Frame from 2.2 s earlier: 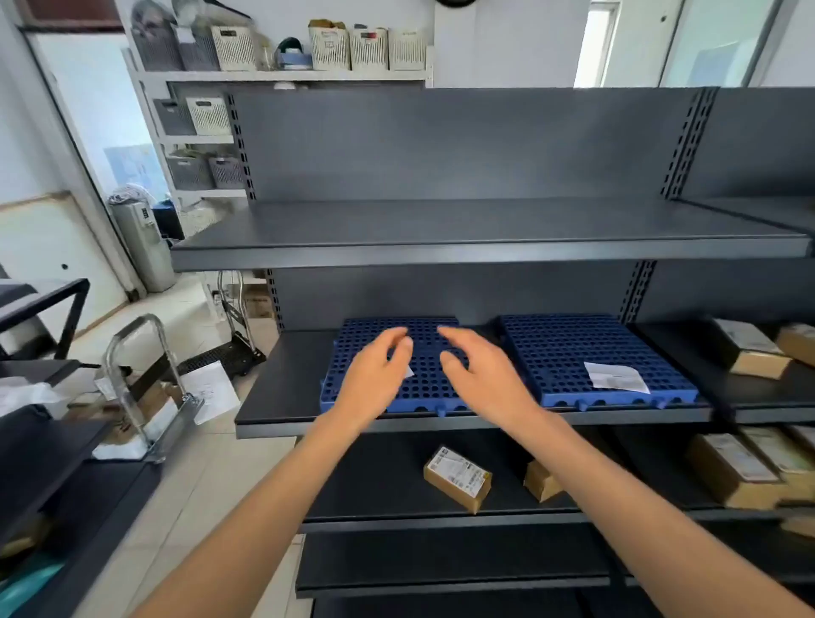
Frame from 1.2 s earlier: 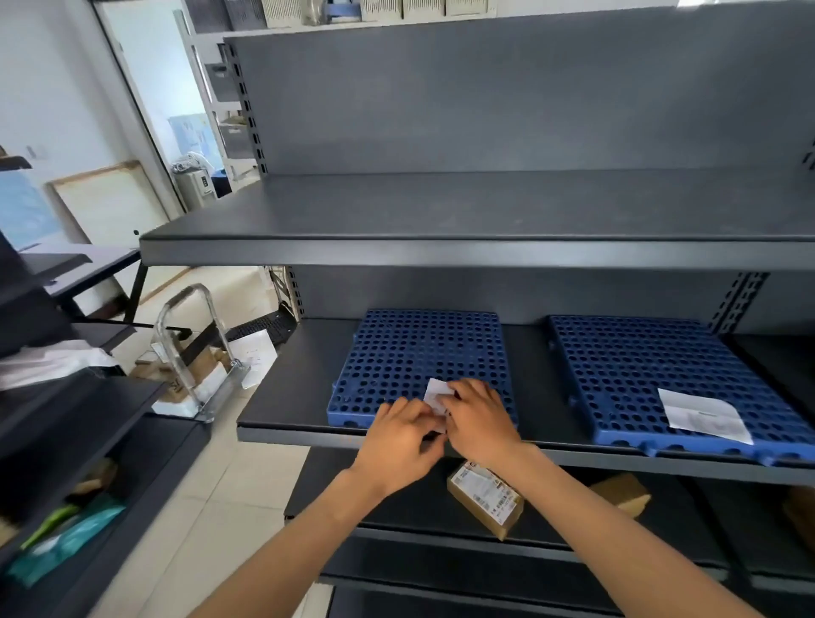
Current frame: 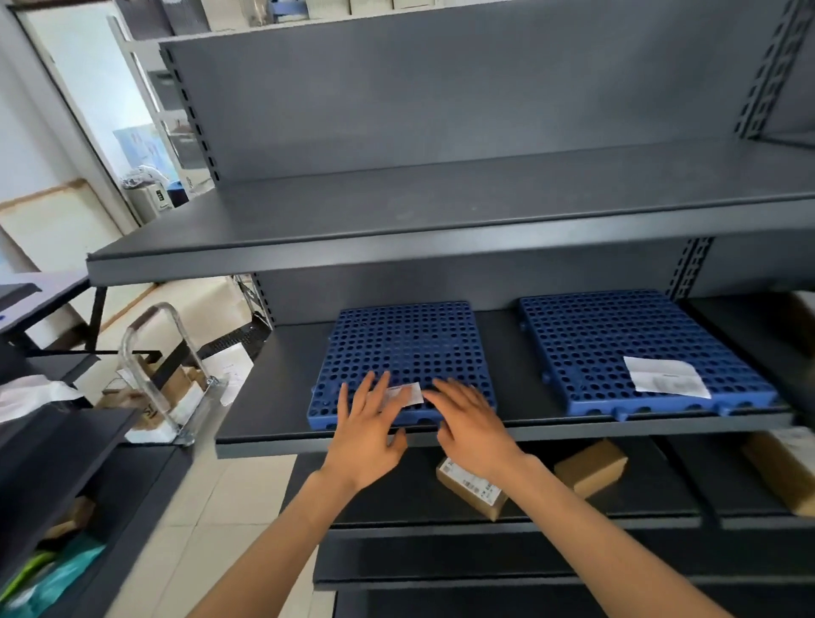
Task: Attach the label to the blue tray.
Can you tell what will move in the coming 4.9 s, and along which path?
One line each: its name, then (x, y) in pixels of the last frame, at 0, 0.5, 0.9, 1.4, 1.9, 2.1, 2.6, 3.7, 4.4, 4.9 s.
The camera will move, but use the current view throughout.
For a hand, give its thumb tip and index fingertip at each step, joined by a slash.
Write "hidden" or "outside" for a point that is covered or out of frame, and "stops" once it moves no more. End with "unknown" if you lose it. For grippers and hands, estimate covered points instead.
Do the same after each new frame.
larger white paper label: (666, 377) (666, 377) (675, 380) (681, 369) (665, 382) (672, 388) (671, 385) (659, 366) (680, 392) (666, 357)
left hand: (402, 430)/(407, 384) (617, 412)/(624, 368) (662, 375)/(656, 357) (669, 358)/(659, 352) (638, 402)/(654, 371) (649, 420)/(660, 377) (657, 415)/(665, 372) (649, 402)/(649, 387) (672, 424)/(669, 404) (661, 384)/(646, 359)
right hand: (442, 421)/(427, 385) (652, 419)/(644, 380) (700, 388)/(691, 368) (696, 362)/(689, 351) (709, 395)/(672, 376) (716, 414)/(679, 375) (724, 413)/(691, 374) (708, 393)/(688, 367) (734, 442)/(709, 405) (720, 407)/(699, 369)

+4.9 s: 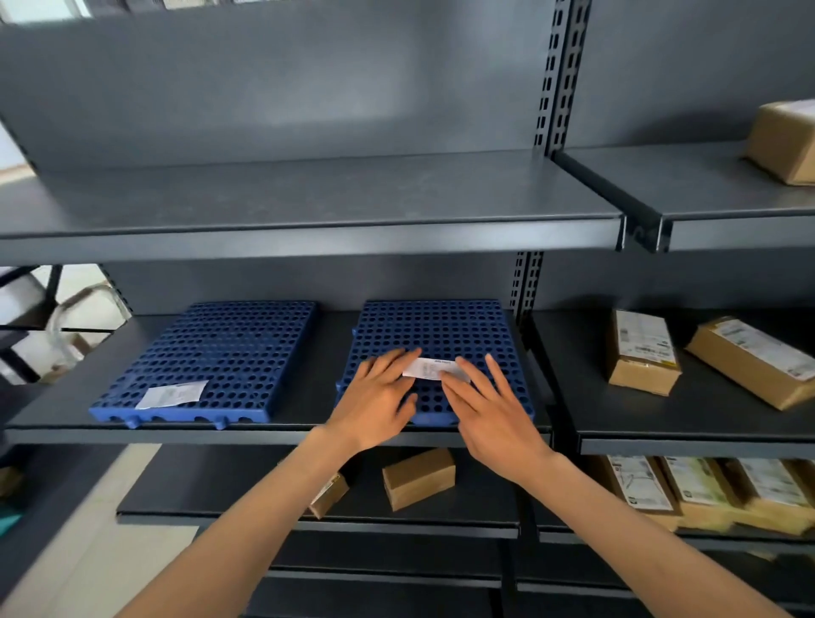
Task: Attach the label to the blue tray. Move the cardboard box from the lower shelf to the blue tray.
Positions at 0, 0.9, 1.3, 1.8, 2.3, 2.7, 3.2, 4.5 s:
larger white paper label: (434, 370) (437, 389) stops
small cardboard box with shipping label: (327, 493) (327, 493) (327, 493) (327, 493) (327, 493) (327, 493) (301, 477) (88, 566)
small brown cardboard box: (419, 478) (419, 478) (419, 478) (419, 478) (419, 478) (419, 478) (417, 476) (147, 547)
left hand: (413, 396)/(416, 371) (415, 412)/(423, 389) (435, 412)/(431, 390) (420, 420)/(417, 384) (310, 501)/(325, 485) (322, 486)/(321, 453) (326, 490)/(318, 474) (96, 613)/(101, 574)
right hand: (466, 422)/(452, 383) (453, 432)/(442, 401) (450, 424)/(445, 388) (452, 426)/(448, 396) (350, 506)/(346, 491) (356, 509)/(365, 465) (371, 522)/(375, 482) (128, 587)/(125, 571)

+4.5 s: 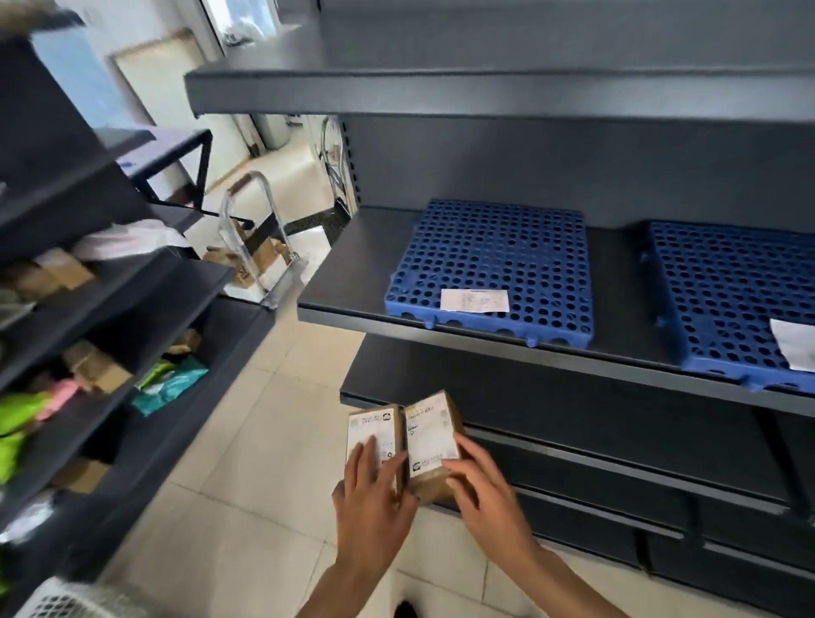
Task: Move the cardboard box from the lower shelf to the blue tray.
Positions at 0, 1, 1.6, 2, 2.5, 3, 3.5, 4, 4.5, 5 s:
small cardboard box with shipping label: (374, 443) (430, 215) (436, 200) (436, 221) stops
small brown cardboard box: (433, 441) (503, 218) (510, 206) (523, 227) stops
small taped cardboard box with label: outside outside outside outside outside outside outside (473, 205) (447, 200) (442, 189)
long cardboard box with label: outside outside outside outside outside outside outside (601, 197) (534, 200) (544, 193)
left hand: (413, 492)/(403, 457) (441, 238)/(445, 212) (469, 221)/(477, 198) (591, 296)/(601, 290) outside outside outside (517, 220)/(471, 194) (450, 166)/(420, 150) (779, 197)/(769, 175)
right hand: (449, 479)/(442, 464) (515, 240)/(520, 220) (515, 221)/(515, 190) (638, 308)/(646, 282) outside outside outside (652, 213)/(661, 165) (560, 199)/(582, 161) outside

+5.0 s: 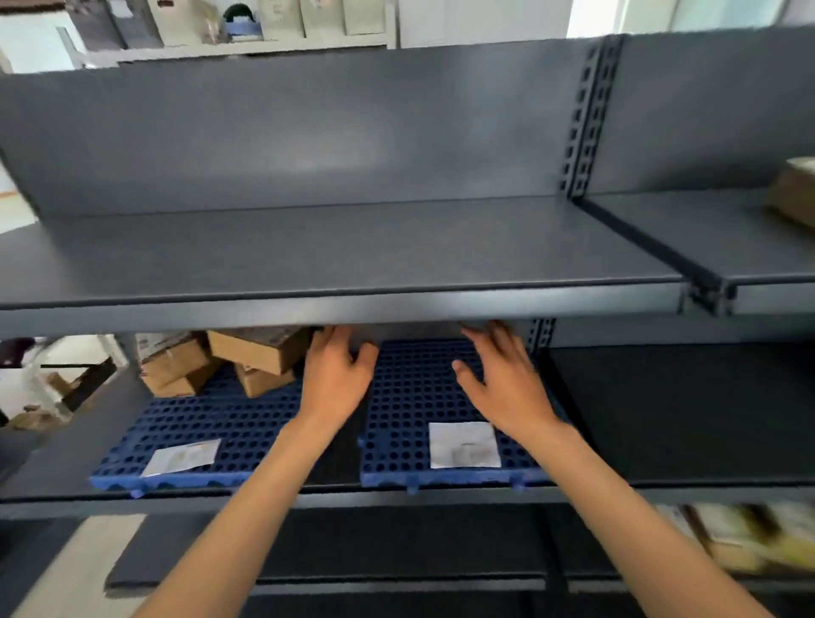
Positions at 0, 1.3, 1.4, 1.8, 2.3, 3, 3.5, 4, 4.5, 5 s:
cardboard box with long white label: hidden outside outside outside (463, 601) (141, 493) (150, 443) (125, 447) stops
small cardboard box with white label: hidden outside outside outside (549, 469) (260, 441) (241, 413) stops
left hand: (365, 345)/(364, 327) outside outside outside outside/(440, 594) (158, 508)/(101, 474) (154, 409)/(140, 389) (313, 402)/(328, 395) outside outside/(780, 604)
right hand: (459, 359)/(467, 325) outside outside outside (679, 569)/(600, 483) (264, 499)/(249, 450) (235, 448)/(230, 416) (377, 483)/(370, 458) outside outside

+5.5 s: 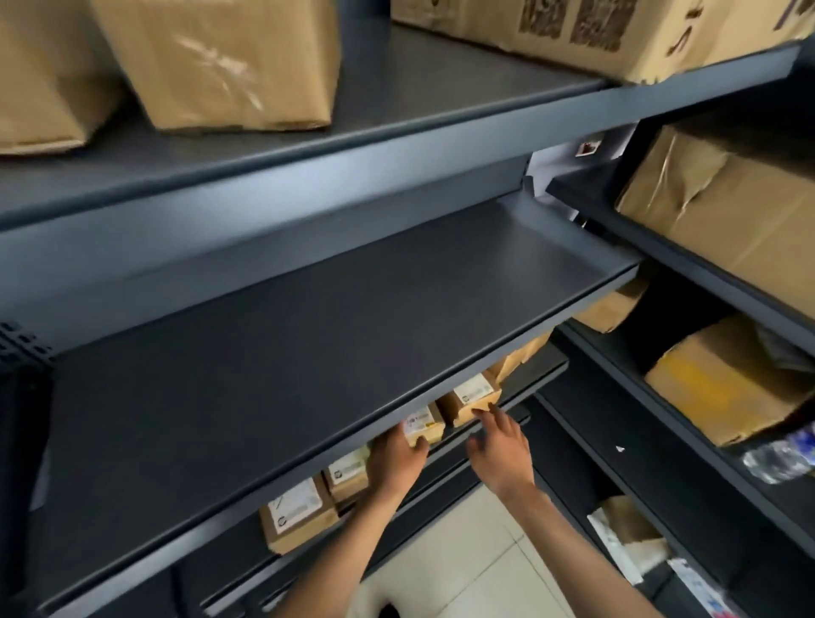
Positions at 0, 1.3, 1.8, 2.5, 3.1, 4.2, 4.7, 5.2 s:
medium cardboard box with label: (422, 424) (392, 558) outside outside outside hidden hidden hidden
medium cardboard box with yellow-marked label: (470, 395) (443, 481) outside outside outside outside stops
left hand: (424, 438)/(409, 417) (466, 556)/(392, 566) outside outside outside outside (439, 503)/(446, 487) (541, 438)/(537, 428)
right hand: (472, 437)/(477, 408) (473, 577)/(467, 490) outside outside outside outside (473, 526)/(475, 487) (561, 444)/(559, 421)

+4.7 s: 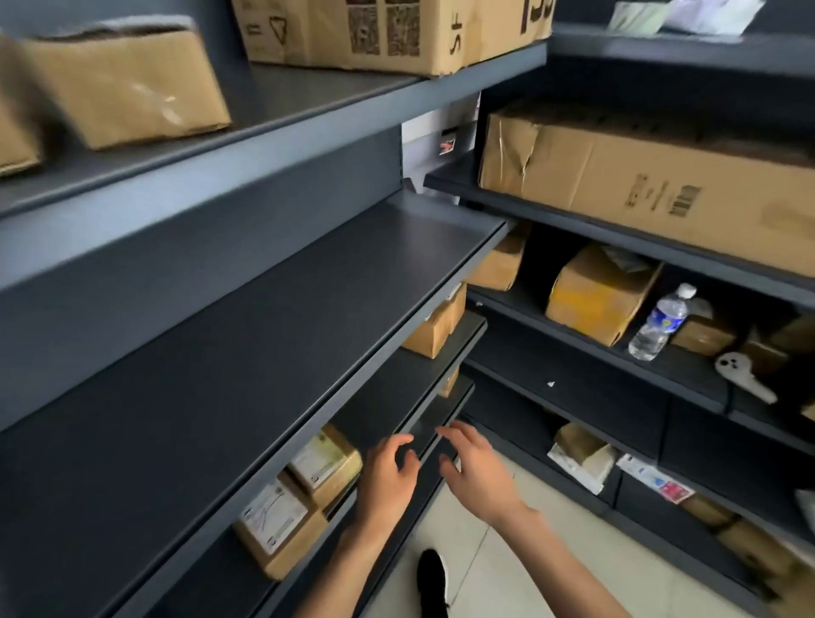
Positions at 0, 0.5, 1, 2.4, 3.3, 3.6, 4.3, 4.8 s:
yellow-taped cardboard box: hidden hidden hidden (459, 424) outside outside outside outside
yellow-taped cardboard box: (450, 381) (450, 381) (450, 381) (488, 382) (473, 578) outside outside hidden
left hand: (411, 453)/(414, 438) (481, 382)/(476, 376) (467, 401)/(442, 400) (466, 422)/(465, 426) outside unknown
right hand: (443, 457)/(436, 427) (497, 379)/(491, 364) (506, 385)/(503, 363) (499, 399)/(492, 371) outside/(451, 541) outside outside unknown

